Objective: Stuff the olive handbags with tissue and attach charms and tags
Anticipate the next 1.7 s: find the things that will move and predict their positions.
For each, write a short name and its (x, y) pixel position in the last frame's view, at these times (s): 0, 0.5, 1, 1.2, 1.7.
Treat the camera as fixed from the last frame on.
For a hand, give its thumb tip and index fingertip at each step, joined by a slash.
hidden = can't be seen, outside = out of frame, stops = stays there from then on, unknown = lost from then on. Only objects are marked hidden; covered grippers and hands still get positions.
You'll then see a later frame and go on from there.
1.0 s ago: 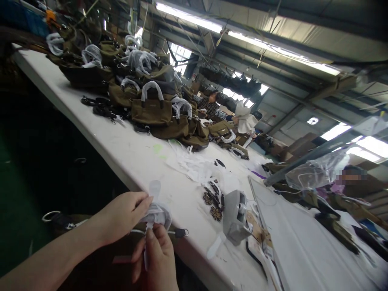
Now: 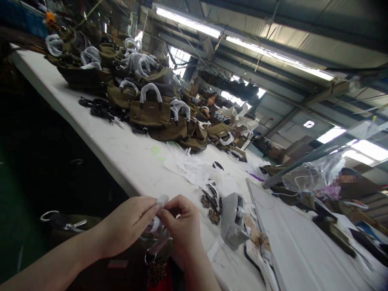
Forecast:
olive handbag with wrapped handles and leopard charm: (112, 260) (112, 261) (107, 266) (105, 270) (110, 266)
white serrated tie strip: (162, 202) (160, 208) (159, 214) (161, 212) (163, 210)
left hand: (160, 206)/(156, 221) (164, 212)/(157, 229) (159, 213)/(149, 232) (157, 218)/(148, 235) (158, 219)/(157, 226)
right hand: (158, 209)/(163, 213) (160, 211)/(156, 215) (159, 206)/(160, 220) (168, 197)/(167, 212) (174, 200)/(170, 213)

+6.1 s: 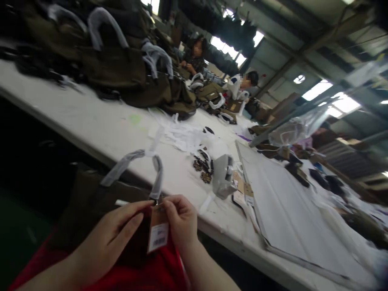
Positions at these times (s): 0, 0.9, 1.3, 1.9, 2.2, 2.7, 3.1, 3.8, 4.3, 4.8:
olive handbag with wrapped handles and leopard charm: (112, 209) (112, 209) (102, 227) (98, 229) (98, 229) (107, 222) (96, 230) (93, 233) (78, 230) (78, 232)
brown barcode hang tag with string: (159, 229) (69, 250) outside (61, 233) (59, 230) (87, 229) (79, 206) (85, 188) (61, 196) (68, 192)
left hand: (136, 212)/(147, 203) (82, 192)/(91, 199) (72, 198)/(80, 206) (60, 201)/(75, 198) (73, 223)/(81, 214) (72, 212)/(82, 208) (76, 183)/(83, 185) (43, 205)/(46, 212) (3, 231)/(18, 229) (44, 202)/(49, 205)
right hand: (168, 200)/(165, 203) (126, 186)/(126, 177) (122, 172)/(117, 172) (114, 176)/(109, 183) (114, 176)/(109, 182) (120, 173)/(114, 181) (104, 180)/(101, 193) (96, 192)/(90, 196) (93, 190)/(86, 197) (106, 193)/(93, 197)

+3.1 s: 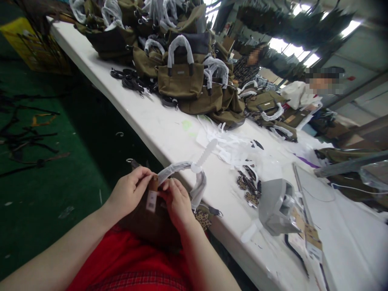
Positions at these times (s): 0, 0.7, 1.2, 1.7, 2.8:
olive handbag with wrapped handles and leopard charm: (161, 220) (157, 221) (150, 215) (154, 218) (154, 218)
brown barcode hang tag with string: (152, 195) (156, 181) (146, 184) (150, 182) (156, 238)
left hand: (152, 176)/(154, 177) (136, 188)/(136, 193) (122, 201)/(129, 203) (138, 186)/(139, 189) (132, 225)/(131, 232)
right hand: (171, 178)/(166, 189) (162, 186)/(156, 188) (161, 185)/(155, 188) (174, 191)/(163, 191) (159, 195)/(153, 206)

